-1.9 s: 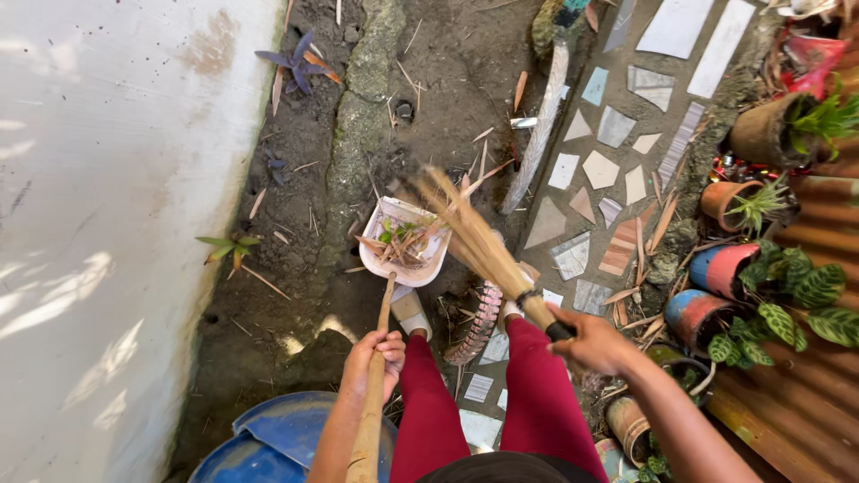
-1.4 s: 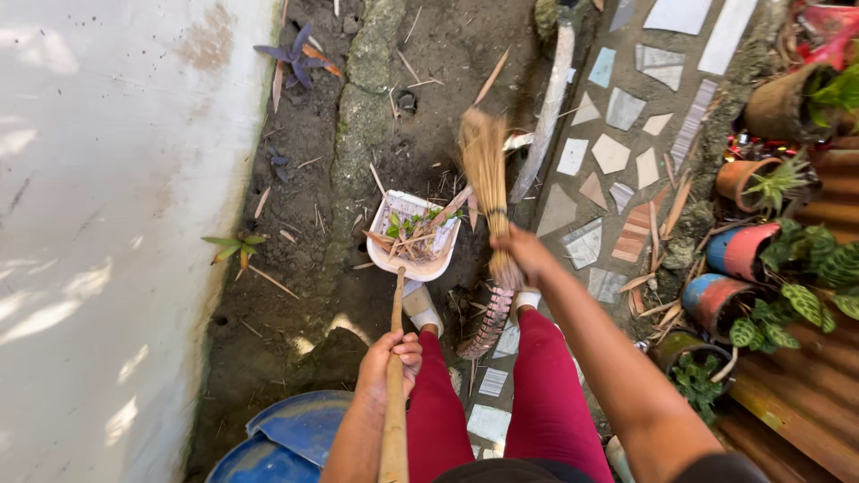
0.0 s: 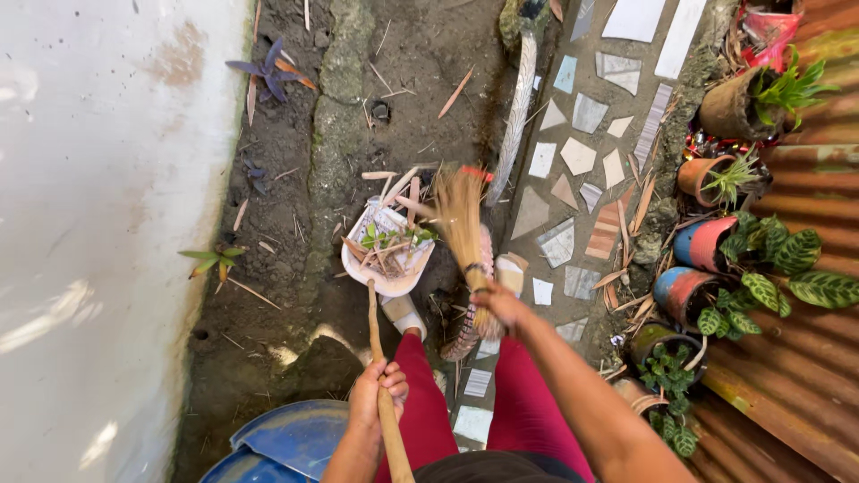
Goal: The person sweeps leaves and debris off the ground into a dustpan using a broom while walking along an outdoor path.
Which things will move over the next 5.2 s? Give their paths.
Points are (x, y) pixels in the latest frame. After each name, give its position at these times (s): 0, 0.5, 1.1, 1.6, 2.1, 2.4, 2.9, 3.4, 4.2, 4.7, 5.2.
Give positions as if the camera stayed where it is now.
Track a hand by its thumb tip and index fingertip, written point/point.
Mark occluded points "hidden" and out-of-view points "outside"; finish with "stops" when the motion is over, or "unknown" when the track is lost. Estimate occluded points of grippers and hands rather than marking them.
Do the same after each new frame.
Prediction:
straw hand broom: (467, 244) (451, 277) (476, 140) (460, 164) (446, 291) (442, 241) (363, 258) (419, 327) (522, 251) (544, 269) (437, 438)
white dustpan with long wooden handle: (387, 251) (385, 248) (398, 254) (400, 264) (379, 292) (367, 302) (356, 322) (349, 327) (403, 320) (331, 348) outside
pile of dry leaves and twigs: (384, 247) (382, 241) (395, 248) (393, 256) (368, 292) (360, 302) (351, 322) (341, 325) (400, 318) (346, 360) outside
red plastic scrap: (476, 174) (404, 207) (331, 202) (331, 202) (331, 202) (331, 202) (331, 202) (379, 267) (389, 261) (333, 235) (320, 282)
left hand: (384, 354)/(385, 362) (393, 345)/(393, 350) (399, 350)/(404, 357) (421, 357)/(427, 360) (377, 361)/(380, 363) (389, 369)/(393, 375) (389, 406)/(393, 415) (392, 387)/(399, 396) (447, 404)/(450, 415) (473, 475)/(474, 446) outside
right hand: (476, 296)/(478, 281) (477, 338)/(485, 311) (496, 205)/(501, 195) (539, 221)/(522, 185) (535, 357)/(519, 312) (484, 315)/(480, 284) (448, 320)/(432, 277) (509, 391)/(486, 344) (648, 291)/(618, 252) (625, 304)/(607, 269) (492, 432)/(482, 408)

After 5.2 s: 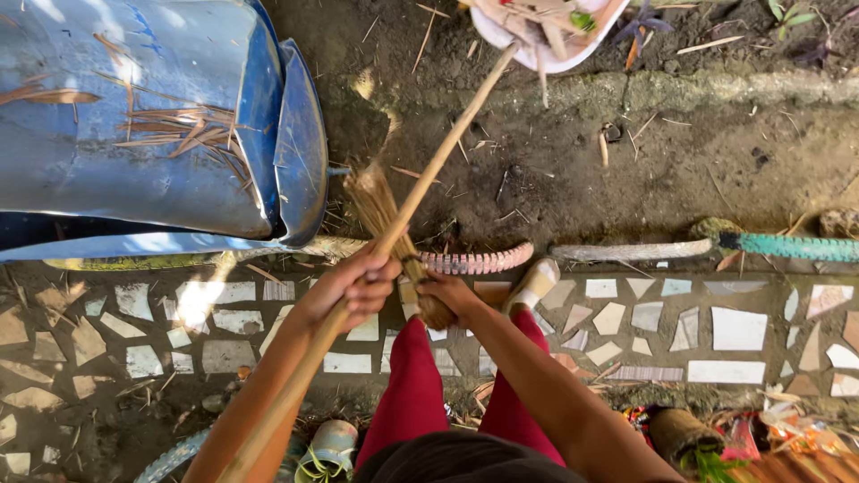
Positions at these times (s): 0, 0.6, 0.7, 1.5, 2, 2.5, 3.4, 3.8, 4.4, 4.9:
straw hand broom: (395, 239) (594, 218) (560, 218) (775, 191) (672, 236) (651, 224) (736, 185) (656, 219) (624, 213) (555, 249)
white dustpan with long wooden handle: (540, 21) (498, 75) (506, 81) (593, 169) (579, 174) (570, 166) (561, 164) (554, 169) (539, 164) (521, 176)
pile of dry leaves and twigs: (540, 16) (486, 92) (496, 98) (586, 169) (573, 174) (565, 165) (556, 162) (550, 166) (535, 162) (509, 176)
red plastic scrap: (490, 100) (434, 93) (435, 99) (532, 178) (519, 183) (509, 179) (507, 180) (504, 185) (501, 179) hidden
left hand: (382, 255)/(410, 230) (409, 302)/(423, 281) (417, 299)/(430, 279) (506, 262)/(500, 266) (512, 226)/(511, 232) (497, 196)/(498, 203) (489, 204)/(492, 212) (487, 198)/(490, 207) (484, 203)/(486, 210) (474, 216)/(474, 224)
right hand: (426, 290)/(432, 277) (624, 273)/(612, 261) (595, 269)/(578, 266) (794, 247)/(785, 237) (709, 316)/(700, 294) (665, 298)/(657, 286) (719, 242)/(723, 233) (686, 294)/(682, 269) (633, 298)/(639, 269) (595, 342)/(592, 306)

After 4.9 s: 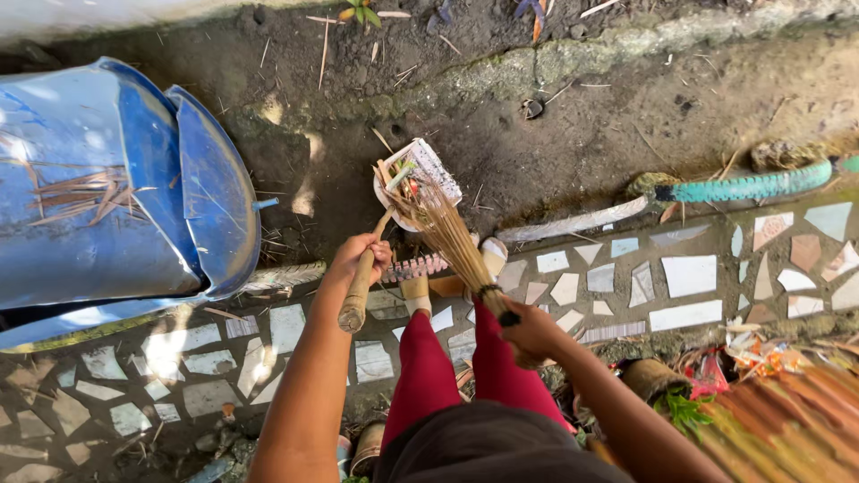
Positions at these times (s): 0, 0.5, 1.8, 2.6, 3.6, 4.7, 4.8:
straw hand broom: (460, 252) (575, 264) outside outside (786, 136) (822, 286) (857, 279)
white dustpan with long wooden handle: (415, 186) (500, 164) (844, 86) outside (755, 82) (757, 121) (761, 125)
pile of dry leaves and twigs: (403, 189) (491, 170) (834, 90) outside (749, 78) (752, 116) (757, 121)
left hand: (376, 235)/(378, 243) (400, 261)/(395, 271) (728, 120)/(733, 132) (789, 91)/(790, 92) (678, 97)/(670, 95) (706, 114)/(702, 109) (714, 118)/(710, 114)
right hand: (506, 337)/(505, 299) (590, 372)/(599, 323) outside outside (744, 128)/(741, 149) (788, 351)/(802, 339) (812, 339)/(828, 325)

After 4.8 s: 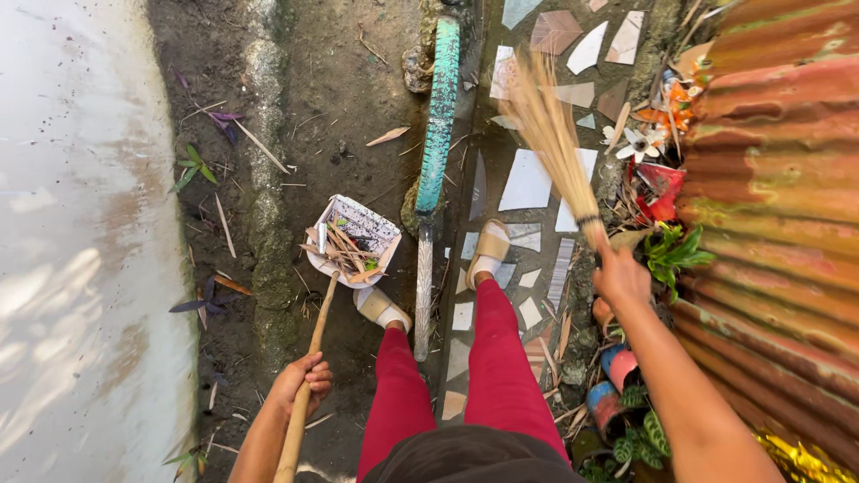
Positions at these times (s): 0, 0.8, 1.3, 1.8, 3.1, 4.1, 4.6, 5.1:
straw hand broom: (564, 164) (504, 215) (503, 216) (503, 230) (300, 226) (368, 207) (280, 188) (267, 277)
white dustpan with long wooden handle: (352, 244) (357, 238) (342, 248) (321, 263) (276, 282) (273, 282) (262, 297) (239, 320)
pile of dry leaves and twigs: (345, 252) (350, 243) (334, 255) (313, 270) (271, 288) (269, 290) (261, 304) (240, 323)
left hand: (320, 352)/(314, 362) (323, 338)/(318, 349) (314, 344)/(310, 350) (303, 347)/(301, 356) (277, 355)/(278, 362) (282, 381)/(284, 389) (288, 359)/(291, 369) (279, 387)/(283, 395)
right hand: (600, 273)/(598, 233) (569, 296)/(547, 260) (565, 320)/(552, 280) (551, 338)/(549, 296) (303, 281)/(317, 269) (393, 262)/(397, 235) (330, 244)/(329, 211) (353, 332)/(329, 288)

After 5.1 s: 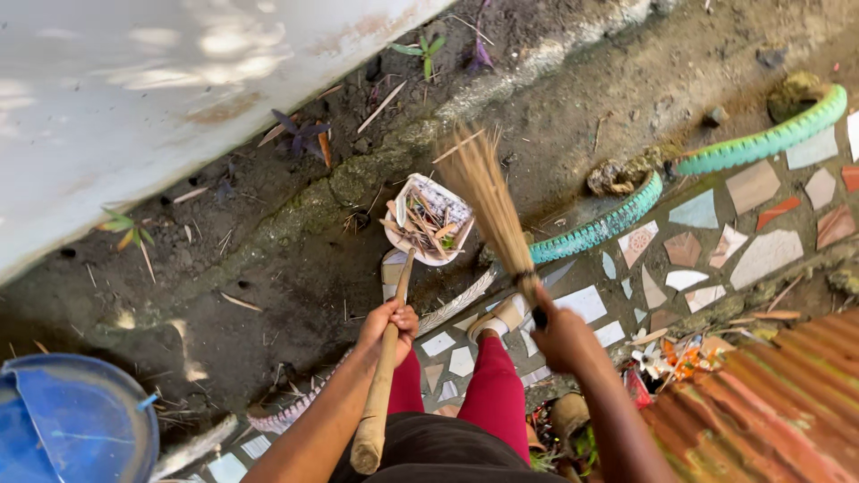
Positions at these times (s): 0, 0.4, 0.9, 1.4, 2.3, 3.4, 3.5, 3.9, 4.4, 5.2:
straw hand broom: (502, 228) (460, 262) (369, 153) (373, 149) (434, 213) (445, 325) (451, 329) (602, 340) (845, 325) outside
white dustpan with long wooden handle: (428, 223) (393, 229) (374, 237) (371, 245) (395, 273) (379, 265) (383, 264) (474, 252) (793, 147) outside
pile of dry leaves and twigs: (425, 225) (389, 235) (371, 245) (368, 253) (393, 278) (373, 270) (376, 269) (467, 256) (781, 150) outside
left hand: (398, 298)/(398, 307) (424, 294)/(426, 302) (410, 307)/(418, 316) (421, 306)/(427, 311) (423, 304)/(428, 313) (405, 330)/(401, 343) (403, 339)/(398, 350) (432, 348)/(421, 357) (591, 302)/(600, 295) outside
right hand: (535, 333)/(538, 285) (495, 333)/(494, 298) (416, 186)/(404, 176) (427, 202)/(415, 174) (497, 281)/(481, 248) (479, 391)/(487, 357) (492, 409)/(500, 371) (637, 448)/(627, 403) (816, 404)/(799, 365) outside

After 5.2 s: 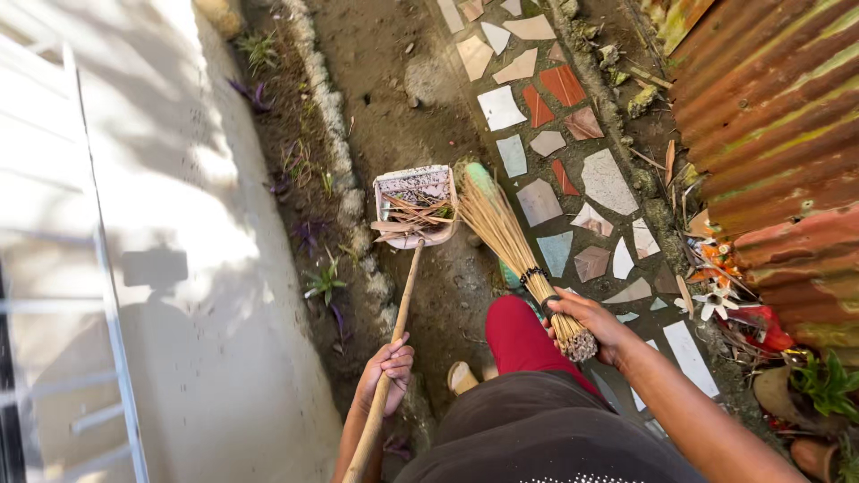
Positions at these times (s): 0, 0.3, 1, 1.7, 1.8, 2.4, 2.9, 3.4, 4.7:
straw hand broom: (518, 255) (496, 165) outside outside outside outside outside outside outside
white dustpan with long wooden handle: (415, 209) (408, 127) outside outside outside outside outside outside outside
pile of dry leaves and twigs: (413, 217) (407, 135) outside outside outside outside outside outside outside
left hand: (394, 340)/(403, 335) (372, 248)/(382, 246) (325, 8)/(327, 7) outside outside outside outside outside outside
right hand: (554, 304)/(553, 286) (521, 202)/(520, 201) outside outside outside outside outside outside outside

